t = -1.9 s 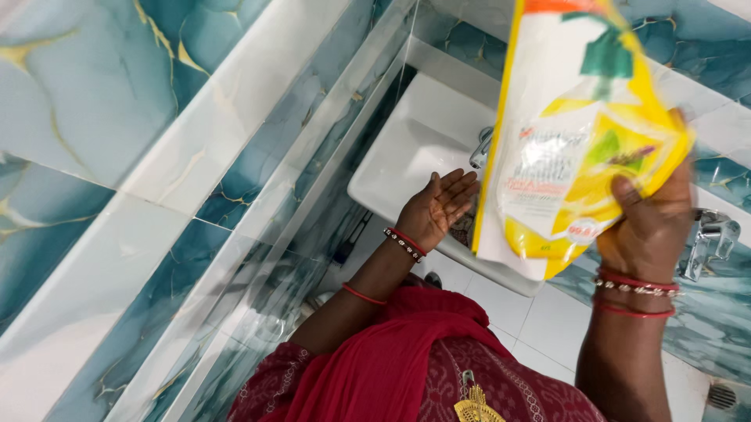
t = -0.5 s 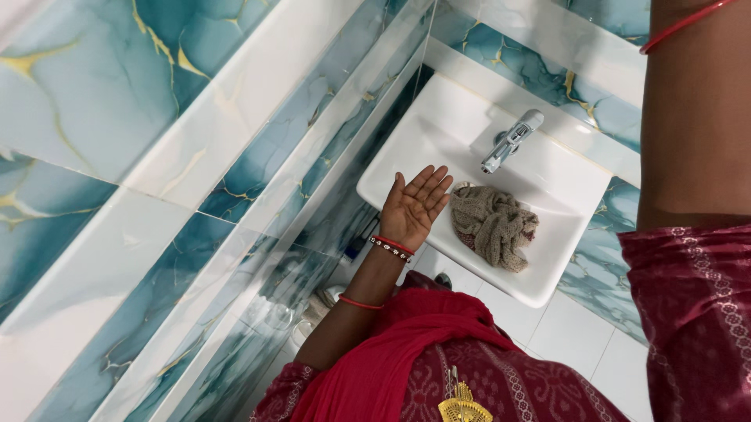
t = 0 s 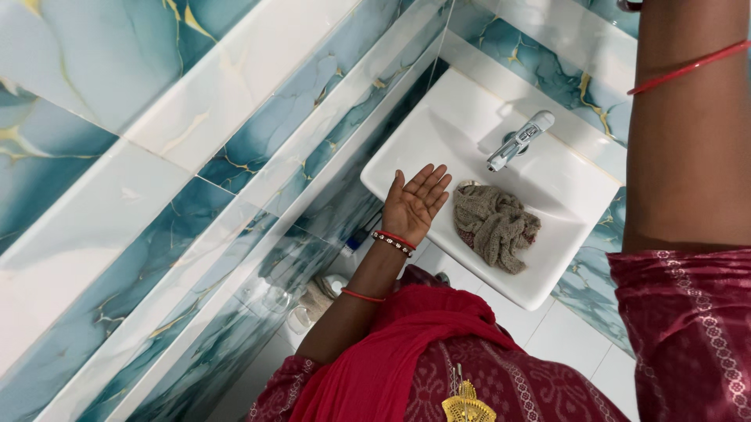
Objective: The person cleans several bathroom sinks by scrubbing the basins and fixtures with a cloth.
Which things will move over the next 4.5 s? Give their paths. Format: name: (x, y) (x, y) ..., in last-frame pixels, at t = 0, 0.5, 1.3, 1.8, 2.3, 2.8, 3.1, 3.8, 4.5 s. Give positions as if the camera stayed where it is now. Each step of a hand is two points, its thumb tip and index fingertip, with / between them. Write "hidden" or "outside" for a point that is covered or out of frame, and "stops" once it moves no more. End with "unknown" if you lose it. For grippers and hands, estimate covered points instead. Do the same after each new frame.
left hand: (397, 171)/(432, 168) (407, 172)/(439, 169) (441, 174)/(461, 166) (453, 184)/(479, 178) (441, 195)/(477, 185) (423, 197)/(468, 179) (428, 198)/(473, 183) (426, 177)/(484, 169) (417, 171)/(458, 180)

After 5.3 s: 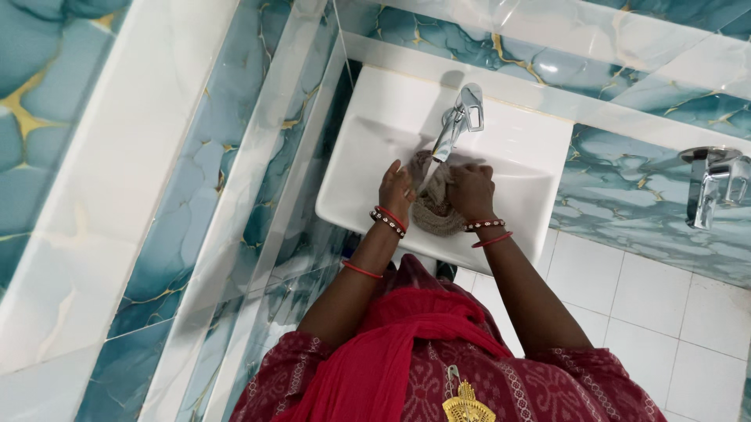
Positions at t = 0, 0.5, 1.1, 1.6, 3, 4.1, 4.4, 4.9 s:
beige knitted cloth: (439, 199) (433, 184) (436, 194) (464, 194) (386, 159) (460, 194) (446, 182) (420, 211)
left hand: (404, 172)/(401, 163) (437, 159)/(436, 152) (437, 124)/(426, 104) (487, 115)/(463, 101) (373, 198)/(371, 181) (371, 201)/(370, 180) (370, 200)/(369, 175) (369, 201)/(365, 169)
right hand: (451, 176)/(451, 170) (443, 144)/(432, 143) (422, 206)/(433, 169) (440, 227)/(438, 211) (376, 197)/(380, 155) (449, 218)/(460, 179) (422, 209)/(435, 169) (433, 225)/(423, 205)

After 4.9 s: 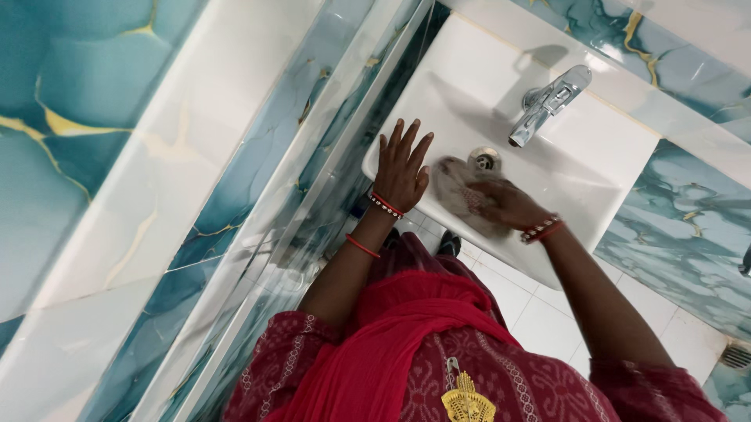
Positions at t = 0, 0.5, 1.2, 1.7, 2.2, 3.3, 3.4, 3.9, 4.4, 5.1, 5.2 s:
beige knitted cloth: (464, 191) (436, 143) (515, 172) (564, 210) (618, 155) (583, 137) (598, 141) (612, 202) (489, 196) (512, 224) (517, 237)
left hand: (422, 169)/(429, 134) (423, 169)/(426, 137) (424, 164)/(428, 138) (423, 167)/(425, 141) (424, 169)/(424, 143) (429, 166)/(428, 145) (428, 167)/(427, 146) (429, 165)/(428, 145) (429, 168)/(425, 146) (470, 188)/(457, 163) (499, 204)/(483, 175)
right hand: (477, 210)/(469, 186) (419, 186)/(425, 149) (476, 202)/(497, 163) (541, 246)/(554, 218) (641, 169)/(659, 163) (563, 156)/(594, 125) (579, 161)/(613, 133) (595, 218)/(641, 202) (482, 220)/(492, 190) (530, 245)/(522, 220) (543, 258)/(529, 229)

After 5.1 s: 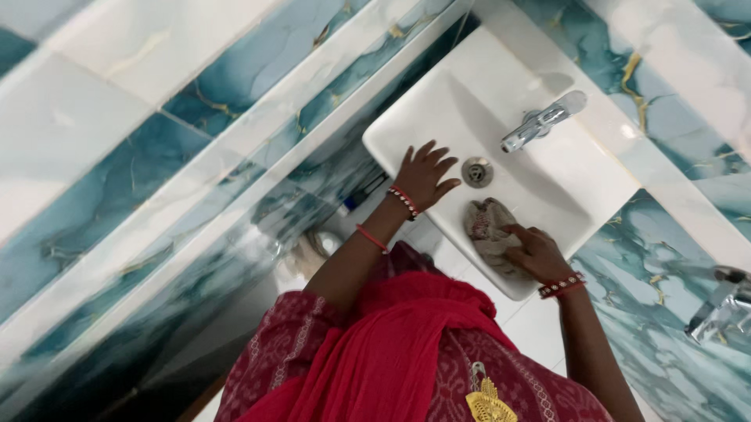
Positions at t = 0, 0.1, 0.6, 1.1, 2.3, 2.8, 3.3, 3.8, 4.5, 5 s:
beige knitted cloth: (490, 232) (492, 243) (430, 177) (489, 203) (511, 250) (460, 217) (467, 221) (411, 156) (488, 254) (458, 231)
left hand: (460, 185)/(454, 160) (483, 206)/(476, 178) (457, 233)/(436, 207) (464, 245)/(443, 221) (460, 237)/(438, 214) (444, 248)/(422, 227) (429, 239)/(424, 229) (342, 306)/(343, 299) (285, 330)/(288, 331) (286, 348)/(288, 354)
right hand: (502, 254)/(500, 232) (510, 268)/(504, 239) (438, 219)/(426, 174) (497, 252)/(490, 212) (524, 252)/(509, 224) (460, 282)/(462, 228) (452, 278)/(443, 239) (364, 168)/(351, 144) (494, 316)/(480, 287) (446, 274)/(446, 241)

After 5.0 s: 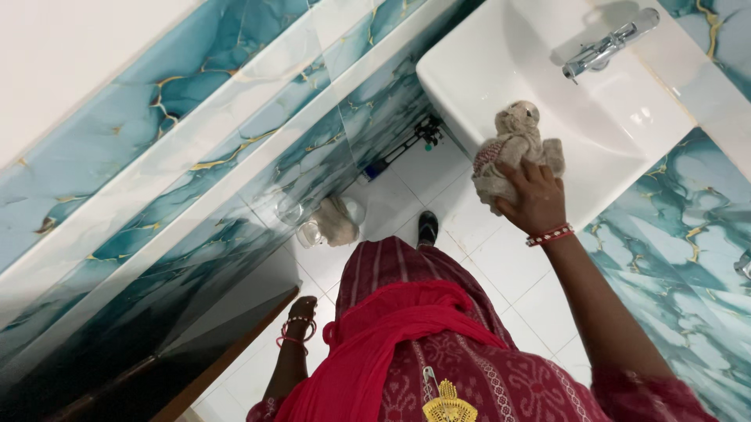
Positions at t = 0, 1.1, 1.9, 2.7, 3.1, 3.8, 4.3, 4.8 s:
beige knitted cloth: (514, 156) outside (513, 1) (532, 161) (688, 92) (639, 74) (567, 143) (508, 114)
left hand: (320, 291)/(321, 298) (332, 254)/(333, 256) (336, 256)/(337, 259) (348, 240)/(345, 233) (472, 135)/(471, 115) (599, 109)/(638, 79) (515, 146)/(521, 138) (491, 124)/(485, 124)
right hand: (498, 203)/(501, 166) outside (506, 33)/outside (545, 168)/(533, 141) (717, 110)/(731, 51) (630, 101)/(643, 73) (587, 175)/(577, 142) (527, 134)/(523, 109)

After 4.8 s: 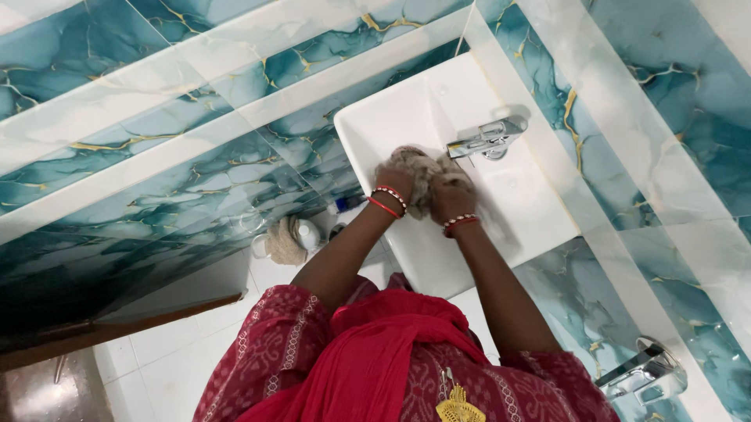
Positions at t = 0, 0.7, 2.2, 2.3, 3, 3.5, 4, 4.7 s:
beige knitted cloth: (424, 178) (396, 175) (345, 208) (344, 212) (335, 220) (331, 217) (337, 216) (337, 222)
left hand: (408, 184)/(407, 183) (390, 194)/(392, 166) (326, 206)/(314, 190) (325, 210)/(312, 194) (314, 219)/(306, 197) (312, 214)/(302, 193) (321, 212)/(311, 191) (320, 218)/(310, 197)
right hand: (433, 201)/(436, 177) (406, 206)/(405, 177) (490, 146)/(491, 149) (489, 147)/(487, 147) (446, 151)/(432, 148) (473, 142)/(454, 130) (458, 144)/(456, 142) (408, 135)/(397, 134)

